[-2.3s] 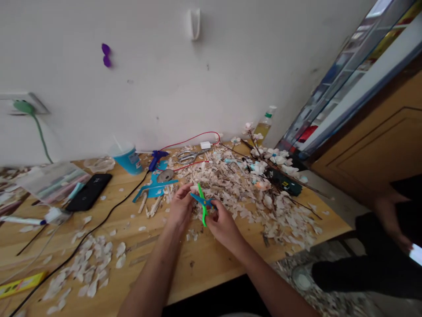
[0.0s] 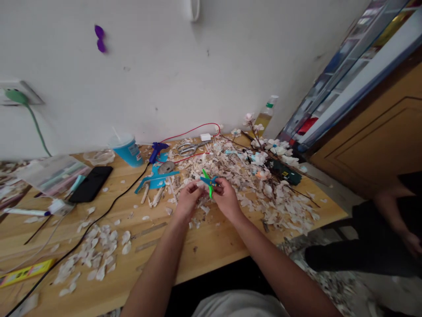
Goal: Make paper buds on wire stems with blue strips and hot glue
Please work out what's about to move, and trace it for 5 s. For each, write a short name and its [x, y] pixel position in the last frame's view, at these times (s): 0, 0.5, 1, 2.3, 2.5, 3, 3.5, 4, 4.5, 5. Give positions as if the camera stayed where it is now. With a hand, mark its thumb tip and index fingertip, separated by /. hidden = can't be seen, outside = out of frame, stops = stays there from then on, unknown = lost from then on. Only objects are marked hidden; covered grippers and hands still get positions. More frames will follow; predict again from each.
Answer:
blue and green scissors: [210, 182] [209, 193] [208, 192] [217, 197] [217, 197] [214, 197] [214, 197] [214, 196] [226, 191] [215, 197]
left hand: [206, 186]/[204, 184] [198, 182]/[194, 181] [202, 184]/[198, 185] [204, 188]/[201, 188] [206, 188]/[201, 187] [207, 188]/[201, 184] [207, 186]/[203, 186] [208, 188]/[203, 185] [206, 186]/[199, 181] [207, 188]/[204, 185]
right hand: [209, 190]/[213, 181] [210, 206]/[212, 195] [212, 204]/[211, 198] [221, 203]/[223, 206] [220, 208]/[222, 208] [215, 208]/[218, 208] [216, 207]/[218, 207] [216, 208]/[218, 207] [225, 202]/[228, 202] [217, 210]/[220, 209]

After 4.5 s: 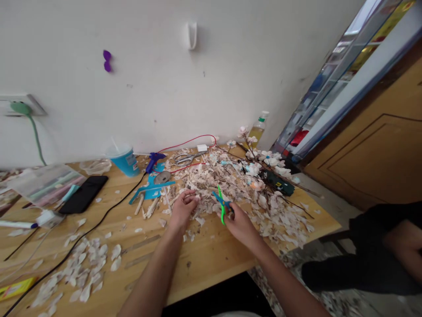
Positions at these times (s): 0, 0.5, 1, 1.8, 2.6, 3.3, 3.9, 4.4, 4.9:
blue and green scissors: [222, 203] [211, 209] [209, 208] [210, 209] [210, 209] [214, 210] stops
left hand: [202, 197]/[196, 192] [203, 199]/[200, 196] [204, 200]/[201, 199] [205, 201]/[202, 200] [205, 202]/[202, 202] [207, 203]/[206, 206] stops
right hand: [221, 214]/[224, 214] [213, 222]/[216, 221] [208, 220]/[210, 219] [209, 222]/[212, 222] [212, 220]/[212, 220] [217, 221]/[219, 223] [218, 219]/[218, 221] stops

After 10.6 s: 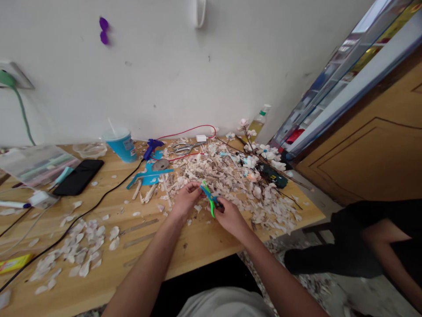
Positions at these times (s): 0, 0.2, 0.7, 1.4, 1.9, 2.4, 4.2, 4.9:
blue and green scissors: [210, 197] [209, 197] [209, 196] [208, 199] [208, 198] [208, 198] [267, 299] [202, 258]
right hand: [211, 208]/[212, 208] [209, 208]/[210, 208] [212, 208]/[211, 208] [211, 210]/[210, 210] [207, 209]/[210, 211] [207, 210]/[210, 211] [261, 292]/[250, 282] [224, 261]/[213, 245]

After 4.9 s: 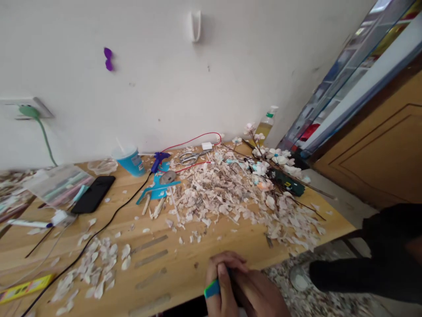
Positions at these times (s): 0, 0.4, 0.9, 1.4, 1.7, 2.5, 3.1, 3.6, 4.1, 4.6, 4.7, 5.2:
blue and green scissors: [212, 289] [243, 224] [247, 220] [247, 220] [247, 220] [247, 220] [247, 220] [247, 220] [247, 220] [247, 220] [247, 220] [241, 221]
long blue paper strip: [157, 188] [157, 188] [157, 188] [161, 188] [158, 189] [218, 247] [215, 250] [212, 248] [183, 313] [178, 313] outside [182, 248]
left hand: [222, 267]/[240, 266] [165, 185]/[168, 183] [158, 166]/[155, 166] [158, 189]/[156, 186] [155, 190]/[157, 185] [218, 250]/[211, 241] [213, 268]/[209, 254] [188, 278]/[194, 264] [152, 308]/[165, 289] [155, 297]/[167, 280] [159, 294]/[170, 276] [159, 247]/[169, 230]
right hand: [237, 287]/[225, 268] [254, 231]/[250, 227] [259, 232]/[251, 223] [246, 247]/[234, 238] [238, 248]/[225, 239] [227, 226]/[223, 224] [227, 224]/[228, 224] [235, 234]/[233, 227] [200, 278]/[188, 268] [165, 267]/[158, 258] [160, 248]/[158, 243] [248, 224]/[242, 217]

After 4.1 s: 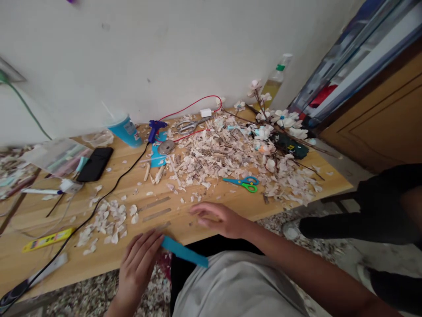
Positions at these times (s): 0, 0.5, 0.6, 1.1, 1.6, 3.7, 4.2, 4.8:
blue and green scissors: [242, 183] [242, 183] [242, 183] [238, 182] [255, 176] hidden [227, 178] [230, 180]
long blue paper strip: [185, 252] [179, 251] [181, 255] [179, 204] [182, 205] stops
left hand: [158, 250]/[168, 236] [160, 242]/[169, 230] [163, 240]/[171, 227] [160, 206]/[167, 191] [121, 213]/[124, 199] [187, 159]/[188, 157] [190, 157]/[191, 155] [213, 163]/[216, 155]
right hand: [197, 226]/[187, 219] [164, 218]/[158, 213] [158, 205]/[158, 202] [244, 184]/[239, 178] [268, 184]/[256, 174] unknown

